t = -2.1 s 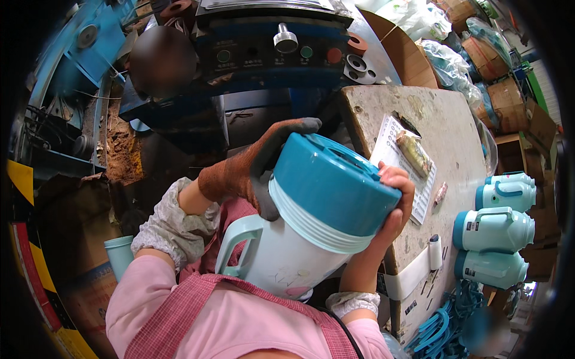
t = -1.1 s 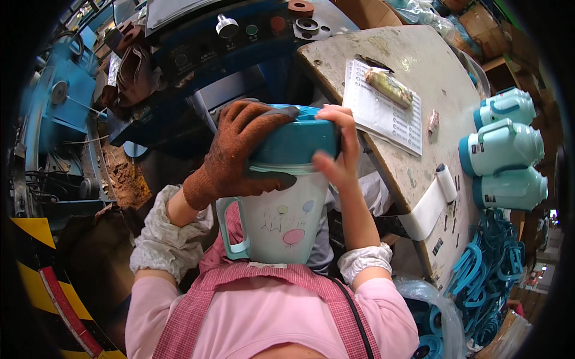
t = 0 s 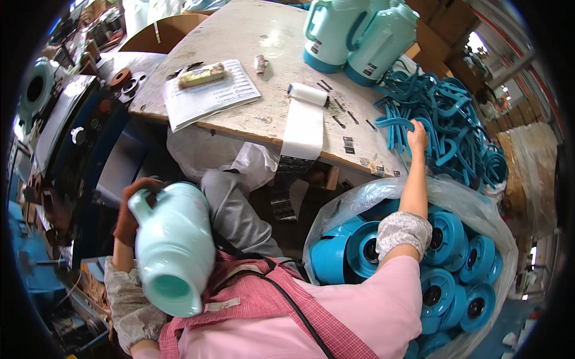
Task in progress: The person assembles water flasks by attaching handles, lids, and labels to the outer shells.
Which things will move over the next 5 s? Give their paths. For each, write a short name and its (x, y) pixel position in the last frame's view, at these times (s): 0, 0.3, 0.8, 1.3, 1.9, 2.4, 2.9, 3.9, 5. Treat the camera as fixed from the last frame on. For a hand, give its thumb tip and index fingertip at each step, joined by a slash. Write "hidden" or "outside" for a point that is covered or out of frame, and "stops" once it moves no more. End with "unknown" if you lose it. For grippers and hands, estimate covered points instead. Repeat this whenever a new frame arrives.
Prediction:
mint flask shell with balloon print: (175, 244) (198, 243) (198, 243) (181, 265) (176, 265) (113, 141) outside (276, 26) (276, 26)
teal round flask base: (137, 166) (145, 176) (170, 202) hidden hidden (204, 223) (272, 41) (289, 44) (289, 44)
teal U-shaped handle: (409, 123) (355, 57) (211, 76) (142, 197) (164, 165) hidden hidden hidden hidden
plain mint flask shell: (167, 348) (167, 348) (167, 348) (167, 348) (167, 348) (167, 348) (167, 348) (125, 335) (135, 298)
left hand: (156, 203)/(157, 187) (179, 143)/(194, 110) (145, 191)/(148, 151) (144, 264)/(149, 255) (145, 239)/(147, 221) (65, 141)/(58, 120) (168, 332)/(161, 329) (143, 344)/(135, 346) (121, 341)/(96, 309)
right hand: (408, 127)/(410, 121) (345, 67)/(348, 67) (238, 142)/(237, 119) (195, 211)/(188, 203) (207, 182)/(195, 184) (164, 77)/(161, 81) (292, 2)/outside (159, 190)/(158, 187) (209, 186)/(205, 180)

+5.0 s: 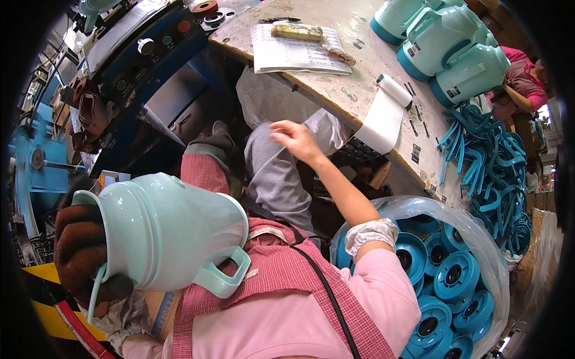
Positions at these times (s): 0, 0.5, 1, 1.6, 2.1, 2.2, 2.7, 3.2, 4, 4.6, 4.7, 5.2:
plain mint flask shell: (166, 233) hidden hidden (213, 187) (207, 189) (208, 190) (184, 138) (251, 170) (254, 201) (219, 155) (227, 165) (231, 150)
small black label: hidden hidden (381, 164) (272, 213) (238, 224) (241, 224) hidden hidden hidden hidden hidden hidden
white sealing ring: hidden hidden hidden hidden hidden hidden hidden (295, 130) (269, 198) hidden hidden hidden
small pinkish wrapped stick: (341, 56) (341, 56) (341, 56) (341, 56) (341, 56) (341, 56) (341, 56) (341, 56) (341, 56) (323, 51) (317, 50) (323, 46)
right hand: (272, 138)/(268, 131) (370, 169)/(379, 163) (382, 162)/(387, 158) (277, 213)/(274, 196) (237, 225)/(237, 211) (237, 220)/(240, 192) (300, 116)/(301, 115) (309, 129)/(293, 129) (290, 208)/(286, 206) (324, 58)/(318, 49) (314, 55)/(310, 47) (317, 54)/(309, 46)

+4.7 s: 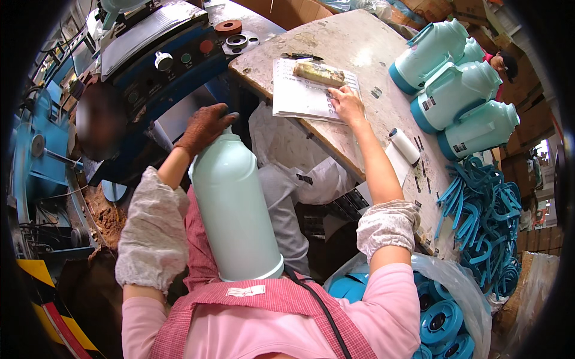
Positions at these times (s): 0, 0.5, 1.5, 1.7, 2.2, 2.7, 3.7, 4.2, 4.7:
plain mint flask shell: (234, 206) (235, 191) (225, 196) (230, 196) (280, 171) (130, 74) outside hidden hidden
mint flask shell with avocado print: (121, 5) (121, 5) (121, 5) (121, 5) (121, 5) outside (243, 211) (236, 204) (240, 200)
teal round flask base: hidden hidden hidden hidden hidden hidden hidden (427, 307) (427, 232)
small pinkish wrapped stick: (336, 92) (341, 89) (263, 190) (321, 104) (337, 99) (353, 95) stops
left hand: (236, 115)/(222, 116) (230, 132)/(233, 110) (208, 230)/(219, 191) (215, 228)/(241, 194) (220, 89)/(234, 59) (193, 149)/(192, 136) (213, 80)/(208, 57) (178, 88)/(175, 73) (191, 138)/(197, 117)
right hand: (333, 99)/(330, 90) (335, 99)/(329, 88) (258, 197)/(243, 184) (320, 117)/(311, 100) (287, 112)/(270, 92) (367, 21)/outside (146, 2)/outside (438, 279)/(441, 280) (447, 235)/(453, 216)

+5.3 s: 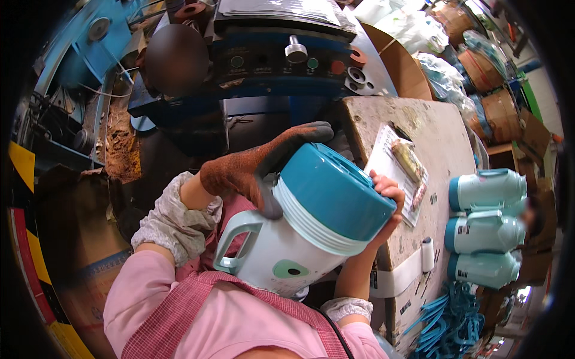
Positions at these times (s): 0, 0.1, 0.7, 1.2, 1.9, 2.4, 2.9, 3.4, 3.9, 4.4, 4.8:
mint flask shell with avocado print: (289, 247) (293, 250) (273, 272) (275, 249) (246, 249) (252, 255) (267, 265) (250, 256) (278, 236) (270, 285) (276, 300)
teal round flask base: (340, 190) (340, 190) (345, 211) (333, 190) (236, 164) (260, 163) (272, 169) (259, 153) (317, 158) hidden hidden
teal U-shaped handle: hidden hidden hidden hidden hidden hidden hidden hidden hidden (443, 334) (402, 236)
left hand: (270, 227)/(326, 131) (265, 232)/(328, 128) (283, 244)/(328, 179) (311, 217)/(346, 166) (230, 206)/(222, 142) (250, 209)/(245, 143) (277, 188)/(281, 145) (266, 172)/(270, 133) (234, 229)/(243, 229) (302, 251)/(324, 242) (269, 249)/(282, 237)
right hand: (403, 220)/(380, 191) (404, 222)/(382, 193) (380, 237)/(394, 219) (320, 216)/(360, 173) (274, 145)/(263, 136) (309, 137)/(275, 136) (293, 153)/(287, 149) (288, 138)/(278, 141) (458, 281)/(464, 281) (453, 324)/(450, 333) (385, 294)/(377, 287)

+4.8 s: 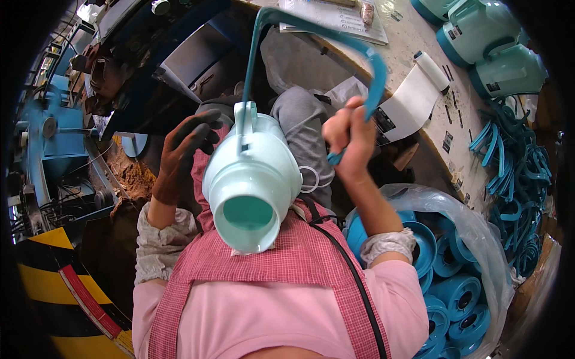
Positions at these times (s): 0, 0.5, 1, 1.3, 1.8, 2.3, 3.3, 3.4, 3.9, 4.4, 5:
mint flask shell with avocado print: (252, 180) (235, 187) (261, 177) (247, 174) outside outside outside outside outside (273, 94) (283, 128)
teal round flask base: hidden hidden hidden hidden (321, 91) (433, 21) (412, 27) (414, 31) (418, 31) (357, 69) (229, 175)
teal U-shaped handle: (319, 29) (238, 69) (221, 89) (213, 56) (349, 54) (382, 26) outside outside (446, 7) hidden hidden
white sealing ring: (306, 180) (306, 180) (306, 180) (306, 180) (306, 180) (306, 180) (306, 180) (306, 180) (306, 180) (306, 180) (374, 100)
left hand: (199, 128)/(215, 114) (193, 156)/(198, 139) (202, 164)/(209, 151) (197, 161)/(191, 141) (166, 65)/(171, 44) (203, 280)/(197, 282) (173, 191)/(163, 188) (173, 196)/(163, 194) (152, 200)/(144, 192) (280, 51)/outside (277, 143)/outside
right hand: (369, 106)/(353, 104) (287, 140)/(282, 135) (293, 129)/(281, 122) (301, 133)/(271, 121) outside outside/(475, 12) unknown

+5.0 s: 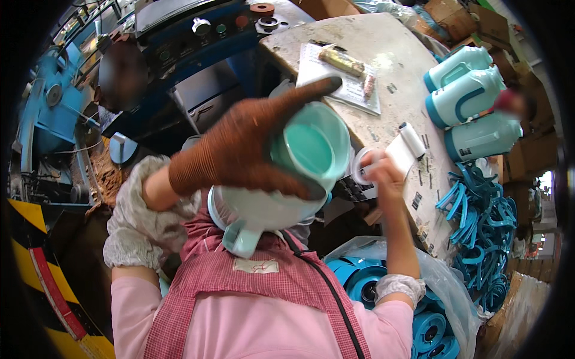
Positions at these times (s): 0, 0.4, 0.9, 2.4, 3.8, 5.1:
mint flask shell with avocado print: (279, 175) (287, 213) (283, 214) (454, 86) stops
teal round flask base: (216, 208) (223, 191) (233, 171) (415, 108) stops
plain mint flask shell: hidden hidden hidden (141, 280) (182, 134) (278, 9)
left hand: (306, 189)/(336, 80) (329, 228)/(368, 121) (326, 236)/(370, 147) (146, 269)/(132, 258) (153, 105)/(139, 63) (280, 25)/outside
right hand: (369, 172)/(366, 180) (362, 197)/(355, 187) (342, 214)/(329, 205) (267, 145)/(259, 141) (234, 163)/(230, 155) (325, 143)/(328, 140)

